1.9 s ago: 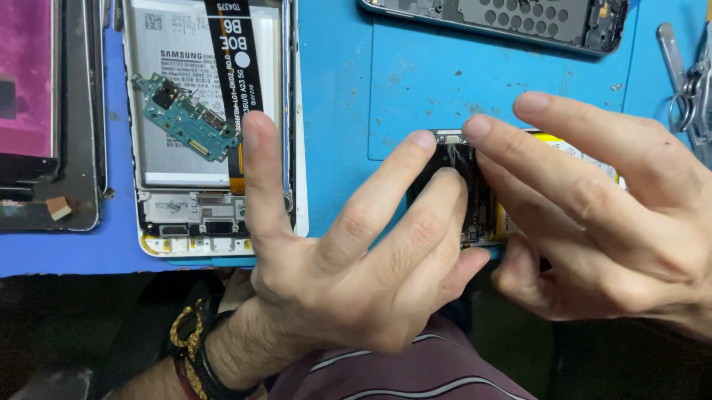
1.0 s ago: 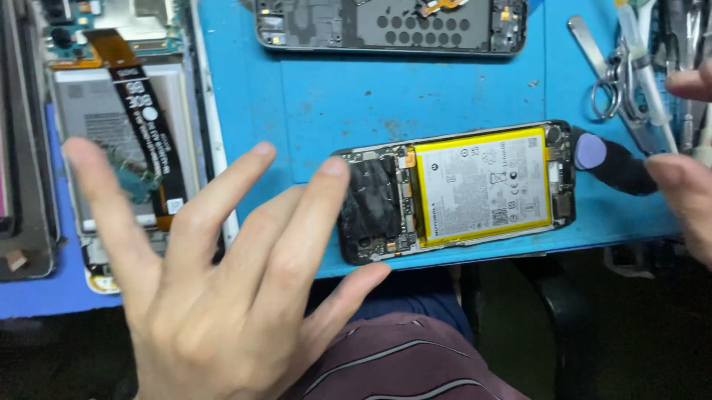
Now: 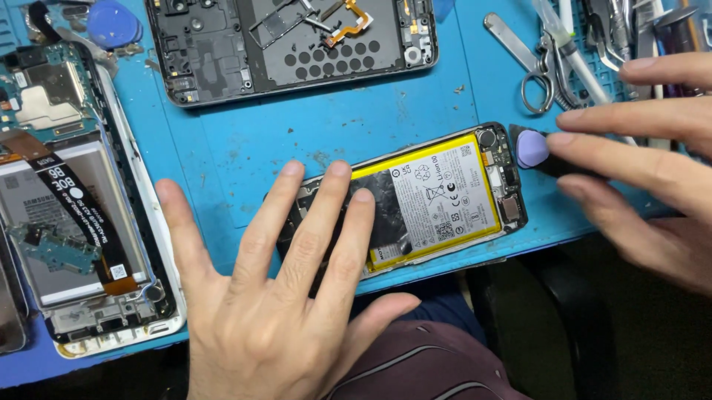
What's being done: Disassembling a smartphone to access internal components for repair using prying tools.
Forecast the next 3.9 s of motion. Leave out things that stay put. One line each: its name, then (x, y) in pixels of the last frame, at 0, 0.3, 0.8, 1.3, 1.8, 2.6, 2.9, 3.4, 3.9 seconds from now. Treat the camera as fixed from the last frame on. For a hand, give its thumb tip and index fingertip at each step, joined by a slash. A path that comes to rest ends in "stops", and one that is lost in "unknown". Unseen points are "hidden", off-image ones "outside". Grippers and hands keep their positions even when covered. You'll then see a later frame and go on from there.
opened smartphone with yellow-edged battery: (398, 207) (398, 207) (398, 207) (394, 200) (387, 227) (370, 250) (376, 245) (373, 243) (371, 249)
left hand: (414, 292)/(370, 198) (417, 290)/(373, 199) (427, 284)/(380, 197) (446, 227)/(433, 168) (335, 189)/(330, 194) (341, 198)/(334, 200) (346, 203)/(338, 205) (355, 210)/(349, 210) (380, 215)/(376, 215)
right hand: (582, 191)/(559, 150) (533, 204)/(506, 159) (563, 204)/(507, 160) unknown

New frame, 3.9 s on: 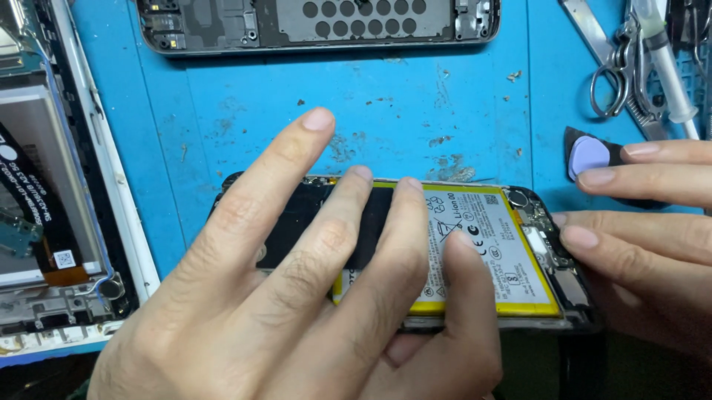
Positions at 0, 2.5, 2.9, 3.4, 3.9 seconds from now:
opened smartphone with yellow-edged battery: (395, 250) (341, 242) stops
left hand: (429, 226)/(431, 231) (243, 340)/(190, 321) (209, 374)/(165, 364) (182, 360)/(149, 352) (184, 339)/(177, 321)
right hand: (558, 251)/(569, 245) (612, 211)/(596, 158) (368, 321)/(324, 284) (365, 336)/(308, 284) (373, 338)/(310, 271)

